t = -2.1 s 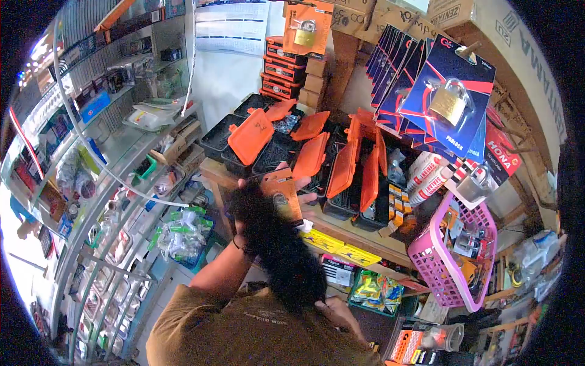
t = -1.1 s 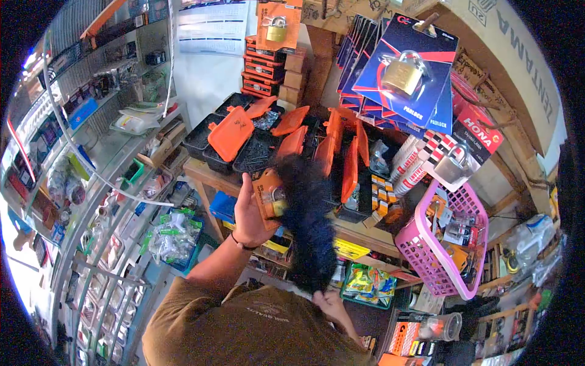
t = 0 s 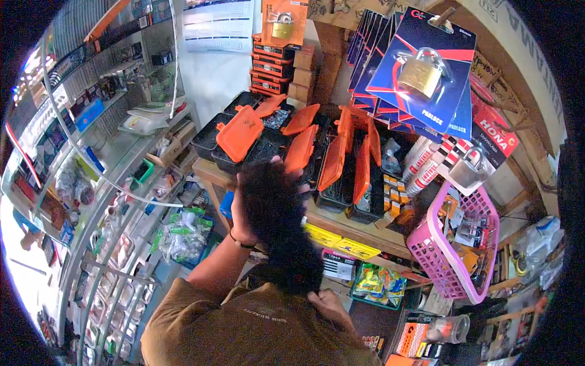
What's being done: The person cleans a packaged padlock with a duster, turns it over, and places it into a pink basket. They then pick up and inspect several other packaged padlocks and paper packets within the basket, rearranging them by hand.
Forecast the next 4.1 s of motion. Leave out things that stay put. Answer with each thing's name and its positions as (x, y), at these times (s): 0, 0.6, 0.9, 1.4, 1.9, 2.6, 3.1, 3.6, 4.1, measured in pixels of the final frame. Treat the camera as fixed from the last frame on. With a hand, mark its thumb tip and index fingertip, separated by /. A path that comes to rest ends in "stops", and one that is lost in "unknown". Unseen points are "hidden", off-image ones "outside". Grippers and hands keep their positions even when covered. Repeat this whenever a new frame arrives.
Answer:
black feather duster with pink handle: (285, 233) (272, 246) (295, 236) (280, 245) (266, 257) (306, 230) (269, 233) (254, 229) (263, 233)
orange-carded brass padlock: (280, 192) (279, 191) (255, 199) (273, 199) (263, 203) (250, 203) (222, 217) (225, 195) (230, 169)
left hand: (246, 170)/(279, 160) (238, 174)/(283, 158) (244, 173)/(277, 160) (240, 185)/(273, 169) (230, 181)/(268, 169) (229, 188)/(247, 185) (213, 189)/(241, 183) (193, 169)/(225, 148) (195, 160)/(233, 141)
right hand: (309, 292)/(317, 306) (317, 294)/(322, 306) (313, 300)/(321, 311) (320, 296)/(328, 307) (319, 298)/(329, 309) (322, 292)/(324, 306) (302, 289)/(306, 299) (296, 280)/(305, 292) (304, 280)/(320, 290)

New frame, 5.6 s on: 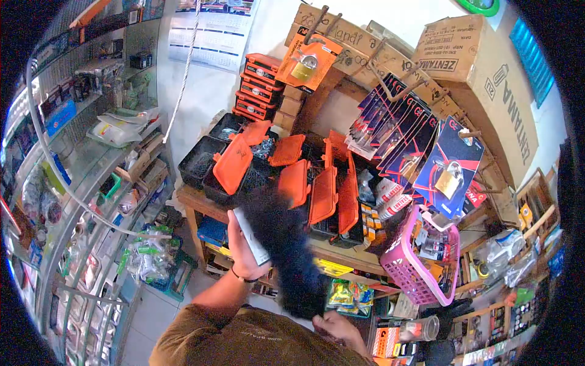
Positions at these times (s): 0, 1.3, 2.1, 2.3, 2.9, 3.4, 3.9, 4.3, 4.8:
black feather duster with pink handle: (291, 256) (294, 258) (262, 279) (297, 257) (262, 279) (277, 275) (285, 273) (262, 284) (251, 283)
orange-carded brass padlock: (253, 235) (258, 238) (270, 224) (260, 230) (263, 227) (244, 245) (244, 241) (255, 233) (252, 232)
left hand: (233, 215)/(269, 197) (235, 212)/(271, 196) (251, 204)/(285, 198) (233, 210)/(270, 197) (245, 211)/(277, 205) (224, 215)/(265, 209) (221, 215)/(263, 202) (227, 217)/(265, 210) (228, 214)/(263, 206)
right hand: (312, 320)/(322, 329) (319, 313)/(327, 327) (313, 321)/(325, 330) (315, 318)/(321, 329) (305, 327)/(309, 340) (298, 332)/(308, 344) (299, 331)/(308, 343) (308, 326)/(312, 339) (305, 324)/(312, 336)

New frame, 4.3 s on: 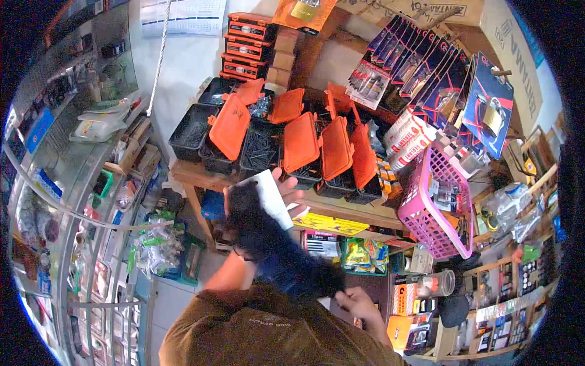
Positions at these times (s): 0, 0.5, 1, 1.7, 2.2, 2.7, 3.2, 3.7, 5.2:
black feather duster with pink handle: (279, 254) (267, 256) (267, 254) (434, 230) (443, 200) stops
orange-carded brass padlock: (270, 199) (266, 199) (283, 189) (411, 220) (442, 217) (454, 216) (388, 153) outside hidden
left hand: (234, 186)/(277, 170) (234, 182)/(274, 166) (250, 166)/(299, 152) (428, 210)/(410, 188) (445, 236)/(444, 197) (453, 240)/(447, 184) (383, 181)/(367, 69) unknown
right hand: (336, 294)/(341, 307) (334, 293)/(341, 305) (338, 295)/(348, 305) (444, 282)/(436, 278) (462, 218)/(460, 223) (458, 248)/(472, 224) (389, 237)/(429, 161) (340, 42)/outside (469, 257)/(475, 251)

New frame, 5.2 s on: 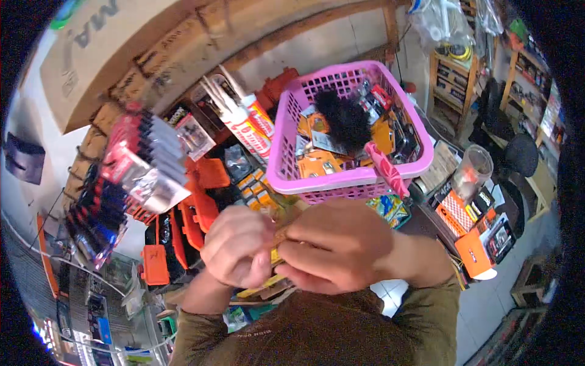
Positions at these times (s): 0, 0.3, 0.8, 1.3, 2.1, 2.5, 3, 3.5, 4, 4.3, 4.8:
orange padlock pack with white back: (327, 142) (327, 142) (327, 142) (332, 138) (339, 144) (335, 136) (346, 142) (359, 159) (363, 161) (358, 165) (353, 166)
small orange padlock pack: (313, 168) (313, 168) (313, 168) (313, 168) (313, 168) (313, 168) (313, 168) (313, 168) (323, 170) (329, 172) (336, 171)
left hand: (270, 246)/(265, 240) (313, 158)/(314, 147) (310, 156)/(310, 144) (320, 150)/(314, 143) (320, 127)/(317, 122) (310, 146)/(313, 136) (309, 157)/(311, 142) (307, 164)/(309, 150) (318, 159)/(315, 145) (327, 167)/(334, 155) (343, 167)/(345, 150)
right hand: (291, 271)/(295, 255) (389, 197)/(388, 188) (388, 141)/(388, 136) (366, 141)/(364, 140) (346, 114)/(340, 106) (348, 115)/(345, 114) (353, 135)/(351, 130) (358, 145)/(351, 140) (366, 149)/(358, 149) (354, 160)/(348, 155) (348, 153)/(346, 151)

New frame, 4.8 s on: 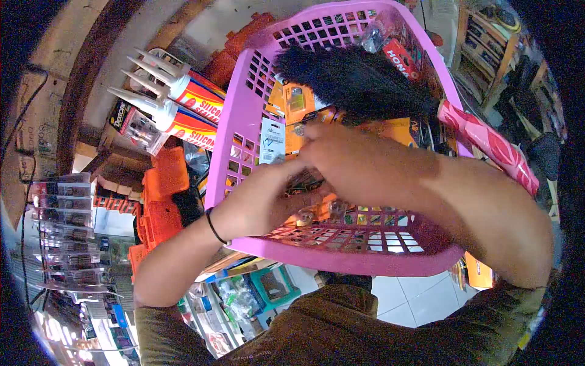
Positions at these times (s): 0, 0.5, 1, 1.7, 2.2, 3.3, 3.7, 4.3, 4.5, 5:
black feather duster with pink handle: (375, 84) (375, 84) (375, 84) (375, 84) (375, 84) (375, 84) (375, 84) (375, 84) (375, 84) (337, 71)
orange padlock pack with white back: (331, 207) (309, 209) (323, 195) (336, 188) stops
small orange padlock pack: (301, 213) (283, 209) (298, 203) (313, 195) stops
small orange padlock pack: (306, 178) (306, 178) (306, 178) (291, 143) (267, 171) (274, 210) stops
small orange padlock pack with white back: (272, 142) (272, 142) (272, 142) (272, 142) (272, 142) (272, 142) (274, 159) (303, 156) (304, 149) (291, 181)
left hand: (315, 204)/(323, 173) (276, 200)/(287, 190) (283, 229)/(303, 216) (288, 157)/(274, 162) (264, 182)/(236, 197) (290, 185)/(263, 185) (270, 130)/(274, 117) (260, 168)/(285, 165) (278, 149)/(299, 136) (281, 135)/(279, 127)
right hand: (328, 176)/(325, 171) (331, 136)/(338, 132) (338, 153)/(343, 147) (342, 154)/(345, 140) (349, 155)/(351, 144) (348, 161)/(352, 155) (351, 161)/(354, 155) (350, 162)/(356, 159) (357, 163)/(356, 162) (351, 86)/(337, 66)

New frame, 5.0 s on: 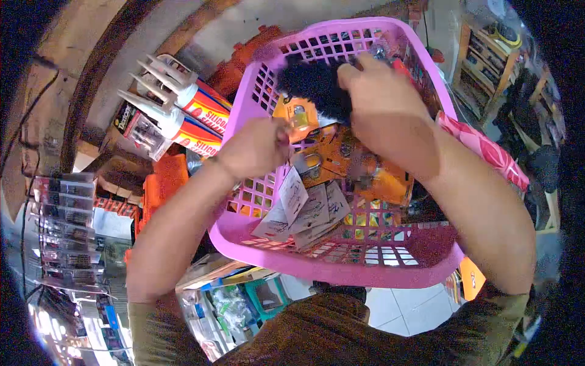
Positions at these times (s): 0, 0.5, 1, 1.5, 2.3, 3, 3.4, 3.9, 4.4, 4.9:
black feather duster with pink handle: (343, 91) (372, 72) (373, 69) (372, 73) (374, 63) (400, 34) (423, 282) (243, 323) (239, 318) (229, 306)
orange-carded brass padlock: (301, 117) (305, 116) (310, 144) (335, 145) (314, 130) (190, 305) (250, 356) (213, 344) (183, 332) (160, 320)
left hand: (285, 150)/(283, 142) (299, 123)/(301, 95) (306, 145)/(303, 137) (338, 121)/(346, 104) (293, 114)/(293, 113) (143, 264)/(152, 259) (251, 336)/(266, 332) (175, 298)/(189, 298) (155, 306)/(161, 295) (150, 305)/(151, 296)
right hand: (355, 106)/(342, 86) (402, 71)/(402, 63) (402, 73)/(404, 71) (403, 72)/(405, 68) (410, 67)/(406, 57) (472, 79)/(466, 58) outside/(395, 351) outside/(263, 365) (252, 361)/(256, 357) (243, 353)/(253, 355)

